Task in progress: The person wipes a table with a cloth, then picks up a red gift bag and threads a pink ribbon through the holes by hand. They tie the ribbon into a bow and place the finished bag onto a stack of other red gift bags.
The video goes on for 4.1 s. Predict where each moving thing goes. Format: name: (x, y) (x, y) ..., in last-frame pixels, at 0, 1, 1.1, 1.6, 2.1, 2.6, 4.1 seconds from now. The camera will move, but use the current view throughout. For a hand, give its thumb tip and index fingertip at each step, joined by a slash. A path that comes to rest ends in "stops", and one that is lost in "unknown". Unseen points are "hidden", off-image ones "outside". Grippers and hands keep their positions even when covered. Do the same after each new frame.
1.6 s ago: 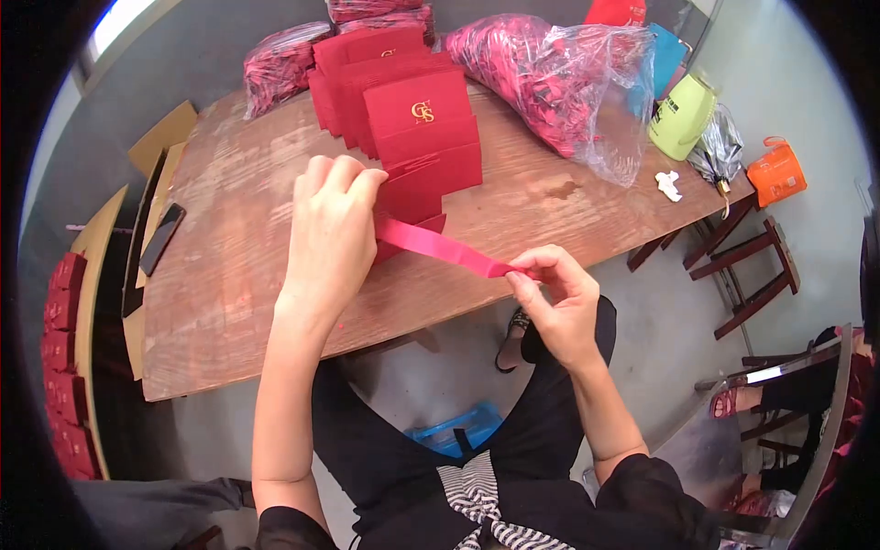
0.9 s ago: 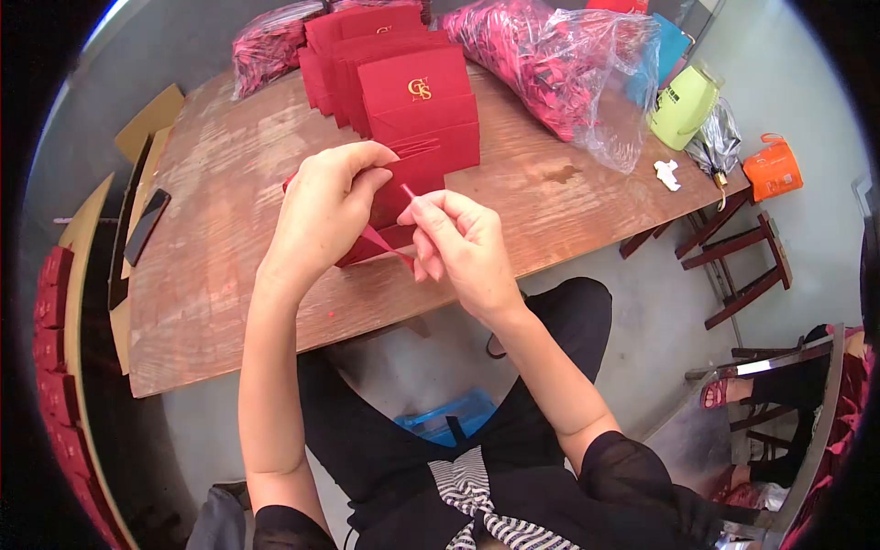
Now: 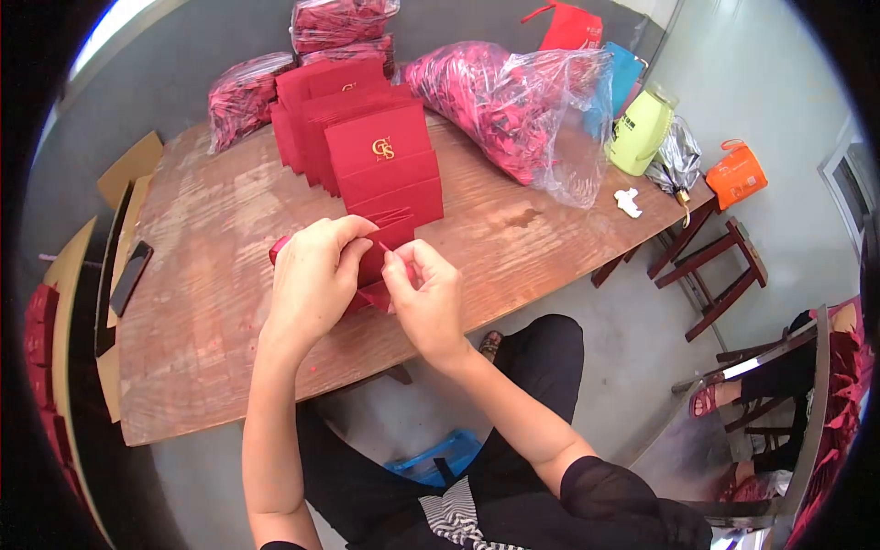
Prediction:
pink satin ribbon: (371, 297) (377, 309) (377, 314) (388, 297) (388, 283) (404, 276) (383, 217)
left hand: (362, 241)/(365, 230) (364, 247)/(367, 232) (364, 250)/(367, 233) (370, 252)/(378, 236) (367, 251)/(363, 228) (373, 262)/(365, 241) (388, 261)/(370, 266)
right hand: (387, 255)/(387, 270) (387, 252)/(392, 267) (386, 252)/(389, 268) (384, 244)/(388, 252) (393, 247)/(393, 226) (379, 247)/(383, 240) (372, 211)/(365, 213)

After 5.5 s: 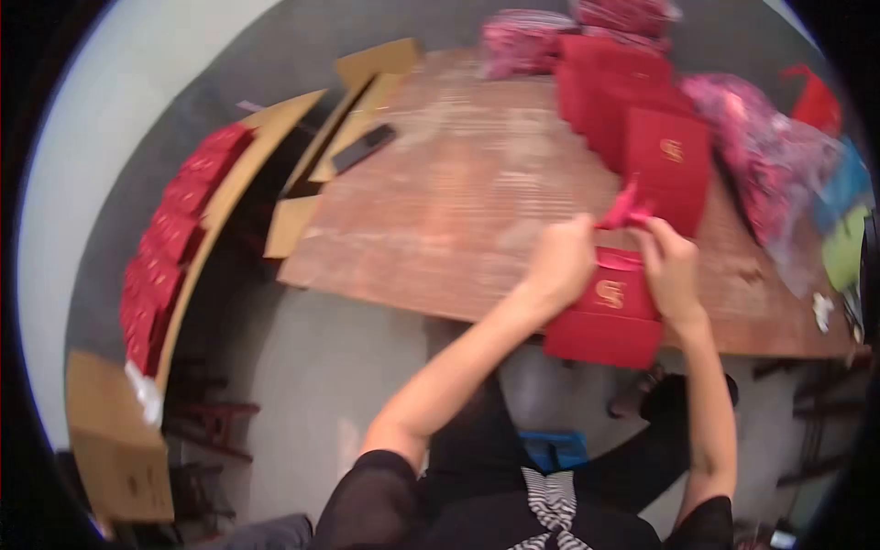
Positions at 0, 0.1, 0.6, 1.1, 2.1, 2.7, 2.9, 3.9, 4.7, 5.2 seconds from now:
red gift bag with gold logo: (605, 308) (606, 309) (603, 321) (690, 261) (626, 265) (623, 229) (631, 252) (639, 252) (622, 246) (629, 247)
pink satin ribbon: (622, 220) (619, 231) (609, 265) (731, 170) (661, 192) (665, 197) (658, 208) (663, 214) (630, 212) (646, 206)
pink satin ribbon: hidden hidden hidden hidden hidden hidden hidden hidden (779, 235) (796, 247)
left hand: (584, 232)/(584, 235) (583, 230)/(582, 233) (589, 214)/(595, 242) (689, 316)/(674, 207) (588, 215)/(585, 188) (557, 202)/(545, 179) (582, 216)/(593, 190) (593, 238)/(595, 230) (570, 236)/(576, 234) (579, 235)/(583, 229)
right hand: (642, 232)/(639, 222) (642, 234)/(641, 225) (638, 241)/(633, 236) (722, 195)/(722, 181) (657, 230)/(652, 224) (655, 226)/(657, 207) (649, 232)/(647, 209) (652, 242)/(652, 214) (786, 241)/(786, 233) (808, 258)/(809, 261)

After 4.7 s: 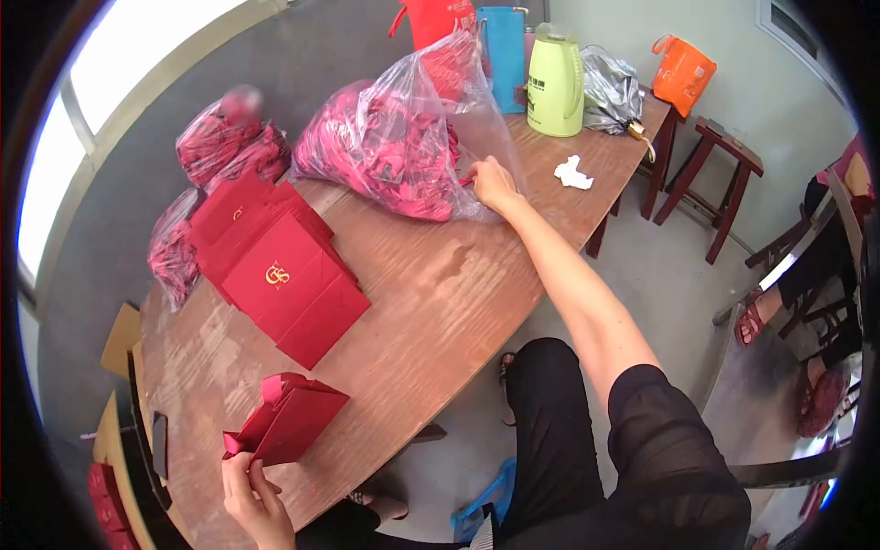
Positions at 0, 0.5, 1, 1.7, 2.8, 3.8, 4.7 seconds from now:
red gift bag with gold logo: (291, 419) (290, 421) (280, 430) (261, 440) (270, 442) (263, 434) (268, 450)
pink satin ribbon: (272, 389) (271, 378) (265, 379) (245, 382) (233, 390) (255, 395) (239, 435)
pink satin ribbon: (465, 180) (474, 183) (329, 244) (301, 473) (322, 497) (334, 501) (311, 470)
left hand: (249, 461)/(250, 457) (250, 457)/(248, 452) (245, 456)/(239, 450) (230, 446)/(223, 435) (241, 449)/(241, 438) (266, 463)/(263, 454) (267, 456)/(246, 447)
right hand: (475, 177)/(471, 168) (494, 176)/(500, 174) (338, 254)/(339, 245) (280, 440)/(275, 433) (265, 463)/(279, 464) (274, 461)/(297, 479) (275, 446)/(278, 431)

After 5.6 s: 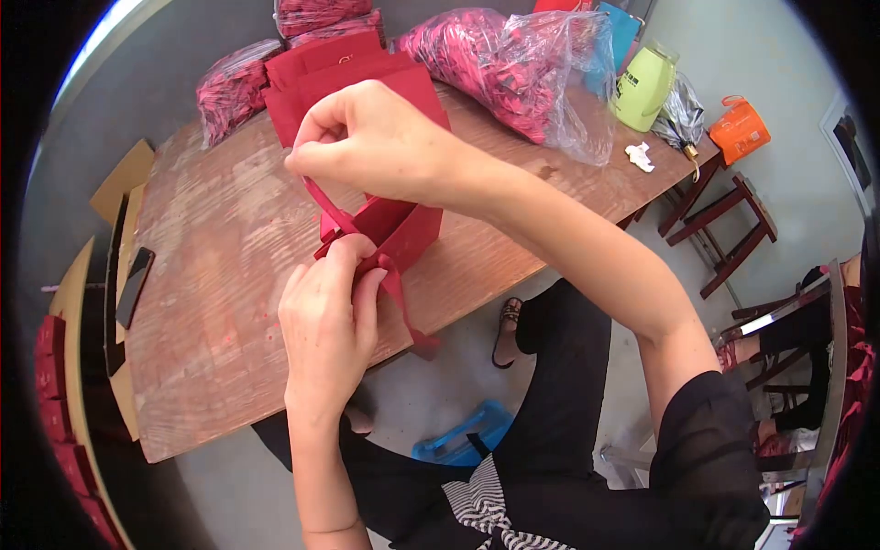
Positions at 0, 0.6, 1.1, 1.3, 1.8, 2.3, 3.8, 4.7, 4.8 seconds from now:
red gift bag with gold logo: (392, 236) (382, 221) (402, 235) (406, 232) (415, 226) (425, 226) (453, 233) (459, 249) (460, 248)
pink satin ribbon: (331, 224) (416, 163) (423, 162) (418, 160) (422, 157) (414, 157) (459, 177) (360, 231) (359, 229)
pink satin ribbon: (374, 256) (395, 274) (412, 274) (428, 275) (466, 263) (511, 248) (469, 288) (492, 256) (492, 260)
left hand: (372, 274)/(372, 246) (363, 271)/(378, 234) (363, 256)/(374, 234) (354, 248)/(366, 228) (373, 247)/(367, 227) (408, 205)/(404, 183) (449, 227)/(457, 209) (454, 241)/(444, 229) (455, 240)/(447, 230)
right hand: (306, 161)/(311, 166) (396, 219)/(419, 219) (458, 296)/(451, 301) (497, 298)/(490, 298) (557, 271)/(563, 264) (609, 226)/(592, 209) (457, 224)/(462, 224) (448, 219)/(450, 212) (450, 217)/(457, 213)

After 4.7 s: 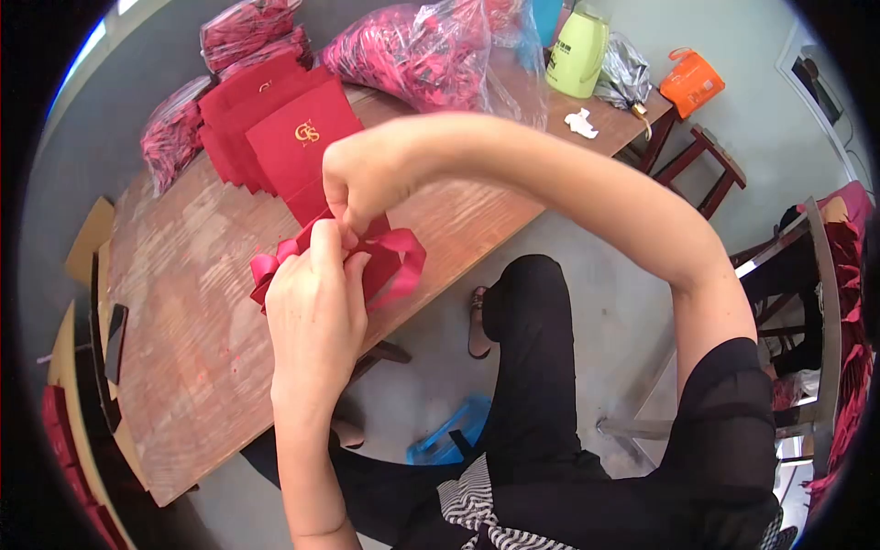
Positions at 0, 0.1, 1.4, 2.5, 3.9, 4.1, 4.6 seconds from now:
red gift bag with gold logo: (360, 264) (361, 263) (368, 258) (360, 259) (326, 296) (327, 293) (332, 305)
pink satin ribbon: (264, 267) (264, 265) (351, 200) (354, 166) (343, 177) (337, 174) (345, 196)
pink satin ribbon: (406, 261) (406, 265) (380, 175) (369, 162) (325, 280) (323, 274) (317, 255)
left hand: (356, 256)/(341, 248) (355, 255)/(343, 248) (358, 252)/(350, 254) (348, 275)/(349, 262) (237, 280)/(237, 280) (263, 254)/(259, 276) (242, 231)/(262, 238)
right hand: (352, 234)/(357, 226) (354, 232)/(364, 225) (376, 184)/(346, 195) (347, 88)/(323, 100) (315, 195)/(311, 223) (306, 196)/(304, 220) (324, 211)/(324, 229)

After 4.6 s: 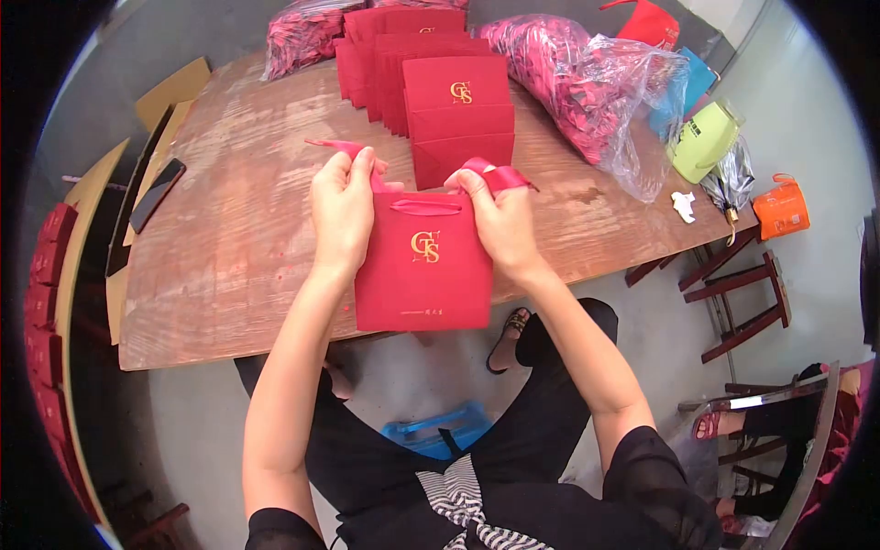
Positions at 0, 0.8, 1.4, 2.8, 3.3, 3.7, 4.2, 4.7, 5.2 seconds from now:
red gift bag with gold logo: (424, 261) (436, 284) (435, 296) (276, 125) (283, 125) stops
pink satin ribbon: (476, 168) (477, 182) (472, 198) (272, 106) (282, 103) stops
pink satin ribbon: (426, 208) (431, 234) (429, 248) (274, 111) stops
red gift bag with gold logo: (459, 118) (459, 118) (459, 118) (459, 118) (460, 135) (470, 229) stops
red gift bag with gold logo: hidden hidden hidden hidden hidden (496, 117) (467, 236) (412, 214) (314, 232)
stack of folded red gift bags: (410, 66) (410, 66) (410, 66) (410, 66) (434, 64) (486, 56) (516, 142) (500, 124) (478, 130)
left hand: (371, 147)/(386, 164) (389, 194)/(417, 213) (351, 169)/(370, 174) (284, 140)/(280, 137) (422, 159)/(426, 121) (435, 166)/(440, 123) (415, 234)/(399, 156) (352, 224)/(343, 171) (267, 237)/(249, 202)
right hand: (464, 171)/(453, 187) (463, 191)/(459, 204) (463, 209)/(460, 214) (514, 115)/(522, 111) (508, 158)/(519, 143) (526, 172)/(538, 150) (513, 256)/(521, 242) (523, 246)/(528, 215) (508, 247)/(511, 211)

